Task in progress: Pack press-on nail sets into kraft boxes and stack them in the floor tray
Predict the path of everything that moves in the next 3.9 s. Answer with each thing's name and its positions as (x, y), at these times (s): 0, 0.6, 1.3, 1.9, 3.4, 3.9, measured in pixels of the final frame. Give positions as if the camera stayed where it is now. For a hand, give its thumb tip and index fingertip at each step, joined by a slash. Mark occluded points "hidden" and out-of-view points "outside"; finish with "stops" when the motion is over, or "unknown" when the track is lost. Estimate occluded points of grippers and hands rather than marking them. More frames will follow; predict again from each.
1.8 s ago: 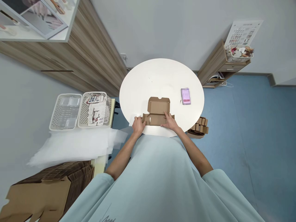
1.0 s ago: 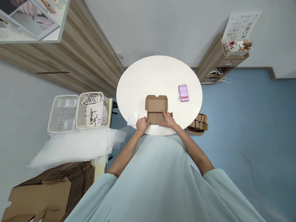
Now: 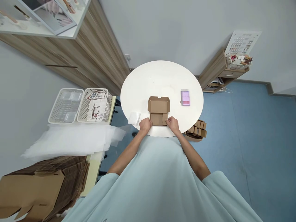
white foam-wrapped packet: (134, 118) (134, 118) (140, 118) (158, 119) stops
left hand: (150, 121)/(150, 123) (145, 119)/(143, 119) (137, 119)/(135, 116) (155, 118)/(152, 111) (153, 112)/(153, 107) (154, 107)/(151, 99)
right hand: (166, 120)/(167, 121) (168, 120)/(170, 123) (169, 120)/(169, 122) (163, 118)/(164, 115) (168, 112)/(170, 110) (169, 107)/(172, 103)

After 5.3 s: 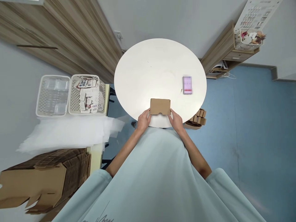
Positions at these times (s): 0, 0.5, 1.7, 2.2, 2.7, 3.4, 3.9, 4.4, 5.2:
brown kraft mailer box: (160, 107) (160, 109) (162, 113) (163, 112) (163, 113) (183, 135) (205, 136) (221, 125) (207, 118)
left hand: (150, 114)/(152, 108) (151, 118)/(153, 112) (153, 113)/(153, 110) (154, 112)/(153, 110) (154, 113)/(153, 111) (174, 139)/(172, 136) (194, 137)/(192, 135) (215, 128)/(212, 126) (209, 123)/(207, 123)
right hand: (169, 115)/(168, 109) (169, 117)/(168, 113) (173, 112)/(171, 110) (173, 111)/(171, 108) (174, 112)/(171, 109) (194, 140)/(190, 135) (213, 142)/(214, 141) (225, 130)/(226, 130) (206, 122)/(206, 121)

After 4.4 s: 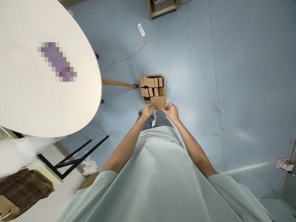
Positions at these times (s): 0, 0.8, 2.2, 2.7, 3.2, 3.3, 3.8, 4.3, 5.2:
brown kraft mailer box: (159, 103) (162, 90) (154, 95) hidden hidden hidden hidden hidden hidden
left hand: (155, 108)/(153, 105) (157, 99)/(157, 98) (140, 107)/(139, 108) (78, 147)/(87, 141) outside/(11, 188) outside/(4, 190) outside outside outside
right hand: (162, 109)/(165, 107) (162, 95)/(162, 94) (157, 103)/(155, 99) (102, 130)/(104, 126) (15, 181)/(23, 178) (2, 185)/(8, 182) outside outside outside

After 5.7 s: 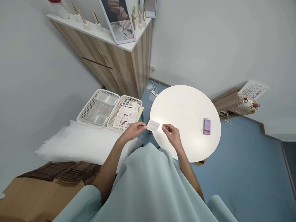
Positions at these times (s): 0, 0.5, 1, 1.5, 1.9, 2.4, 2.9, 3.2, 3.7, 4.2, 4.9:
card of dark press-on nails: (153, 126) (172, 130) (178, 132) (174, 133) (173, 134) (172, 134) (174, 132) (174, 132) (173, 133) (161, 135) (161, 136)
left hand: (147, 126)/(146, 129) (172, 124)/(169, 126) (182, 127)/(182, 129) (180, 131)/(176, 128) (173, 132)/(169, 127) (175, 133)/(171, 127) (174, 130)/(173, 130) (175, 132)/(171, 129) (176, 134)/(170, 131) (159, 137)/(154, 133) (126, 126)/(123, 122)
right hand: (163, 127)/(162, 127) (179, 135)/(176, 137) (178, 138)/(176, 138) (175, 140)/(179, 127) (178, 139)/(182, 126) (173, 139)/(175, 124) (177, 138)/(186, 121) (179, 138)/(188, 122) (174, 138)/(178, 123) (161, 139)/(162, 127) (155, 135)/(159, 124)

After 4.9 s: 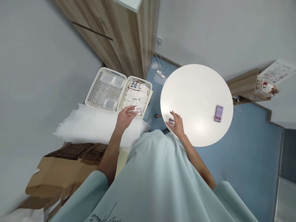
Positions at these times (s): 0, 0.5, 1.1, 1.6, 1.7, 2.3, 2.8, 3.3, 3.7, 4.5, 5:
clear hinged plastic case: (110, 104) (110, 103) (129, 101) (176, 117) (179, 119) (193, 121) (194, 122) (197, 122) (192, 120) (162, 123) (162, 122)
left hand: (138, 111)/(134, 107) (114, 106)/(106, 99) (128, 99)/(124, 93) (176, 115)/(170, 108) (181, 117)/(174, 110) (197, 126)/(190, 113) (200, 127)/(192, 114) (196, 127)/(192, 117) (190, 127)/(185, 113) (161, 127)/(155, 117) (161, 126)/(155, 116)
right hand: (167, 121)/(171, 110) (156, 117)/(160, 105) (158, 117)/(163, 105) (175, 125)/(182, 110) (178, 126)/(184, 112) (195, 129)/(195, 117) (197, 129)/(194, 121) (205, 120)/(196, 120) (199, 116)/(194, 119) (173, 125)/(174, 118) (175, 124)/(176, 119)

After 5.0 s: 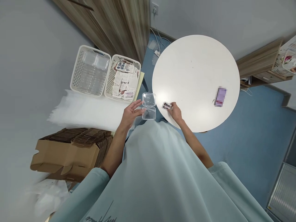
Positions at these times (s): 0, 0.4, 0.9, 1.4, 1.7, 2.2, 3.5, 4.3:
card of dark press-on nails: (167, 106) (176, 102) (174, 107) (172, 113) (172, 114) (175, 117) (174, 109) (162, 102)
clear hinged plastic case: (149, 107) (161, 103) (179, 102) (181, 106) (179, 107) (181, 111) (177, 107) (163, 102)
left hand: (146, 110)/(142, 99) (158, 106)/(154, 95) (174, 107)/(171, 94) (177, 110)/(173, 97) (175, 110)/(171, 97) (175, 112)/(172, 101) (173, 111)/(168, 98) (160, 105)/(159, 101)
right hand: (169, 109)/(170, 105) (180, 104)/(182, 103) (181, 108)/(183, 105) (180, 114)/(179, 111) (182, 111)/(180, 110) (195, 102)/(187, 102) (181, 114)/(184, 114) (165, 106)/(167, 106)

